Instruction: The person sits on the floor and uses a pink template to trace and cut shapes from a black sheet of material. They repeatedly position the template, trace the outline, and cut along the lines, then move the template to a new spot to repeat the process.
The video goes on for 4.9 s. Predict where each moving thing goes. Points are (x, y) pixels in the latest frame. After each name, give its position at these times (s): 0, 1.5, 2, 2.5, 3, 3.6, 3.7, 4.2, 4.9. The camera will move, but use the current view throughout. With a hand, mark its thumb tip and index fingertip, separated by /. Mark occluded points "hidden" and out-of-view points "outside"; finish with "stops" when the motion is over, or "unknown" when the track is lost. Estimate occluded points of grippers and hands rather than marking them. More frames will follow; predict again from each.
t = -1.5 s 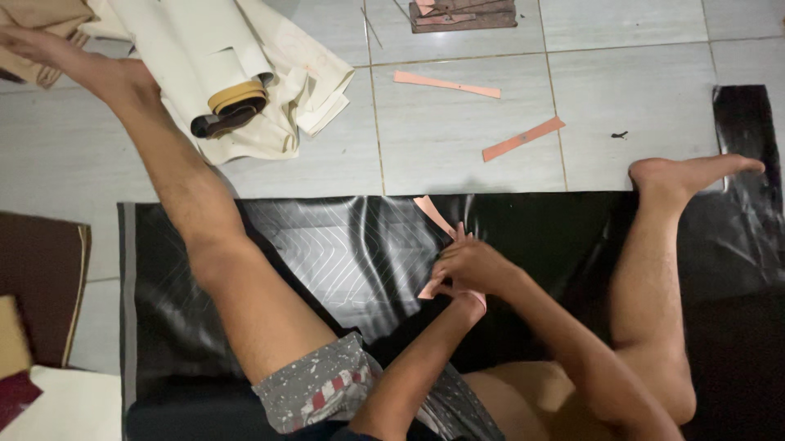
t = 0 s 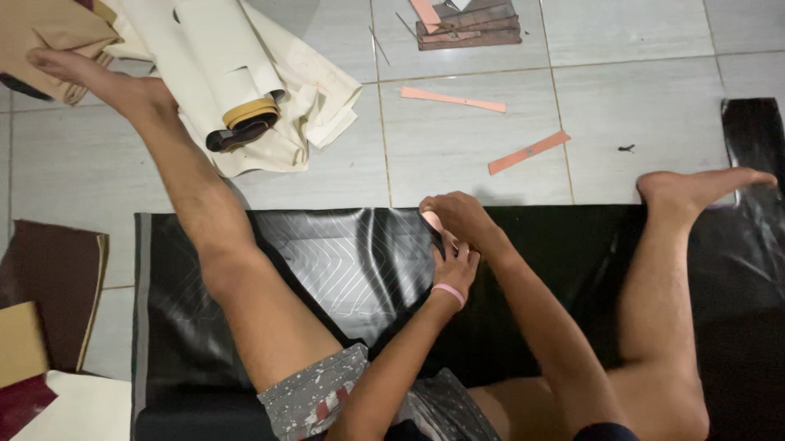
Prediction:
pink V-shaped template: (444, 235) (470, 254) (482, 259) (491, 267) (488, 259) (477, 238) (470, 255) (471, 247) (465, 248)
left hand: (469, 274)/(476, 246) (440, 303)/(452, 239) (451, 315)/(471, 252) (256, 379)/(225, 358) (389, 142)/(372, 120) (370, 151)/(353, 130) (369, 151)/(351, 130) (442, 274)/(439, 223) (434, 293)/(437, 224)
right hand: (439, 211)/(425, 206) (466, 322)/(447, 314) (487, 273)/(496, 262) (464, 310)/(494, 268) (458, 300)/(491, 263) (448, 291)/(485, 255) (446, 295)/(485, 252) (444, 300)/(478, 252) (442, 298)/(476, 250)

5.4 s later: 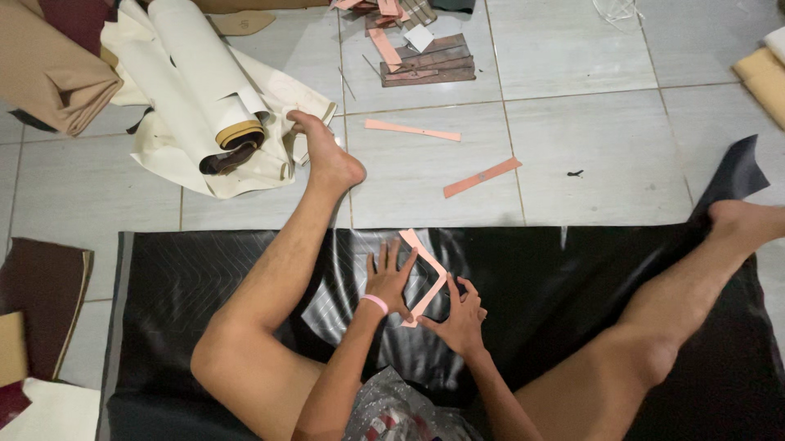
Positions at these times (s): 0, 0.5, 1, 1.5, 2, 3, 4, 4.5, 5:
pink V-shaped template: (442, 273) (416, 250) (413, 254) (412, 248) (441, 270) (445, 269) (455, 271) stops
left hand: (406, 323)/(413, 251) (418, 308)/(439, 275) (401, 315)/(434, 277) (437, 284)/(437, 268) (413, 311)/(428, 261) (417, 320)/(432, 261) (419, 322)/(432, 253) stops
right hand: (419, 323)/(451, 279) (403, 310)/(394, 289) (418, 307)/(409, 300) (399, 223)/(390, 222) (429, 234)/(419, 228) (468, 310)/(459, 310) (433, 321)/(465, 274) stops

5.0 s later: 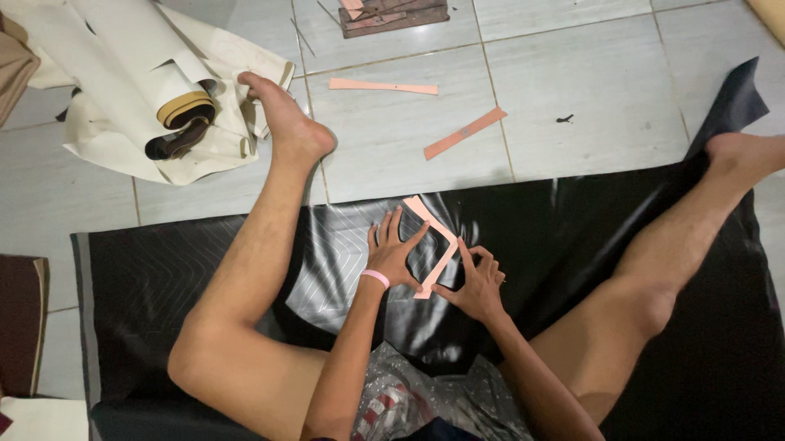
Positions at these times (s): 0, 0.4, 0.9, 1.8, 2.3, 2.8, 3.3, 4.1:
pink V-shaped template: (454, 241) (453, 242) (433, 225) (429, 227) (454, 247) (453, 238) (452, 240) (466, 242)
left hand: (419, 298)/(429, 224) (419, 297)/(427, 222) (438, 273)/(450, 249) (449, 267)/(456, 240) (440, 265)/(448, 235) (426, 282)/(445, 237) (425, 294)/(445, 237) (431, 290)/(430, 223)
right hand: (434, 292)/(463, 243) (433, 292)/(461, 242) (455, 229)/(454, 214) (419, 201)/(407, 201) (436, 216)/(438, 203) (436, 311)/(422, 303) (477, 287)/(468, 289) (447, 284)/(470, 239)

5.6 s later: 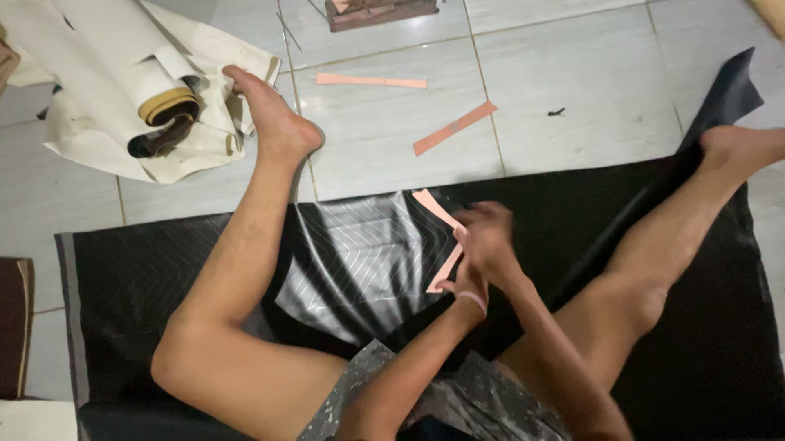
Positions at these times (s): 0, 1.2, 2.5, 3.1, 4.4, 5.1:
pink V-shaped template: (457, 228) (474, 247) (468, 231) (474, 237) (479, 233) (473, 224)
left hand: (456, 283)/(475, 252) (457, 262)/(461, 232) (438, 285)/(440, 223) (445, 291)/(448, 229) (447, 290)/(439, 209) (472, 275)/(489, 248)
right hand: (465, 236)/(462, 223) (456, 197)/(444, 197) (445, 315)/(438, 307) (500, 258)/(493, 261) (464, 281)/(483, 233) (465, 282)/(450, 271)

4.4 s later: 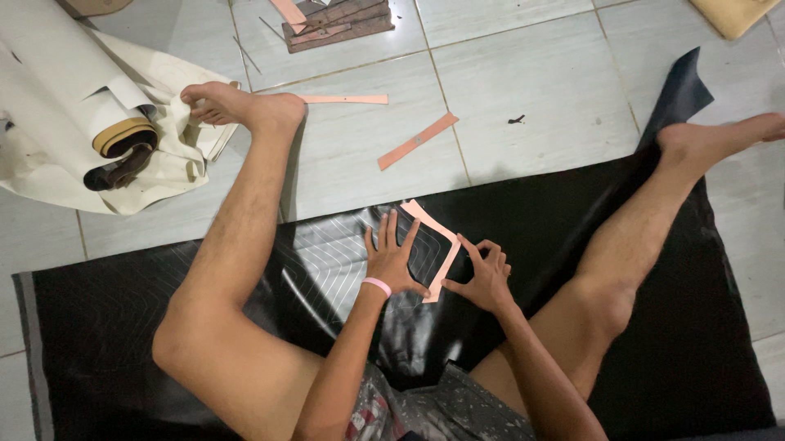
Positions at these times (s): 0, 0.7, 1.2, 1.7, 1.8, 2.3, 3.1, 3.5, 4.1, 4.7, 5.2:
pink V-shaped template: (456, 240) (450, 231) (454, 233) (460, 244) (460, 244) (460, 243) (465, 238) (477, 240) stops
left hand: (427, 298)/(416, 219) (451, 282)/(467, 254) (441, 286)/(471, 249) (444, 260)/(444, 226) (437, 259)/(438, 225) (439, 294)/(437, 225) (443, 293)/(445, 224) (451, 291)/(449, 229) (448, 293)/(436, 219) (445, 295)/(436, 218) (442, 302)/(434, 220)
right hand: (444, 288)/(460, 239) (445, 289)/(430, 279) (474, 242)/(460, 236) (423, 204)/(414, 200) (438, 197)/(423, 196) (477, 257)/(463, 246) (489, 272)/(480, 274) (462, 287)/(484, 237) stops

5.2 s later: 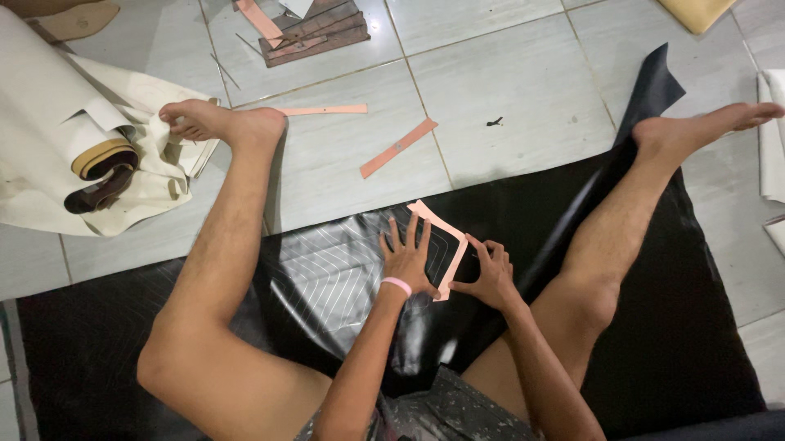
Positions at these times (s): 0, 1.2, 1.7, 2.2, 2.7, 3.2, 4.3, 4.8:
left hand: (436, 301)/(424, 219) (455, 286)/(480, 249) (444, 284)/(477, 245) (469, 258)/(473, 227) (456, 259)/(465, 223) (448, 277)/(460, 228) (447, 292)/(461, 231) (444, 297)/(456, 232)
right hand: (451, 289)/(470, 236) (442, 281)/(435, 279) (459, 282)/(455, 274) (431, 198)/(422, 199) (456, 198)/(445, 199) (462, 295)/(449, 287) (470, 309)/(449, 304) (488, 242)/(482, 241)

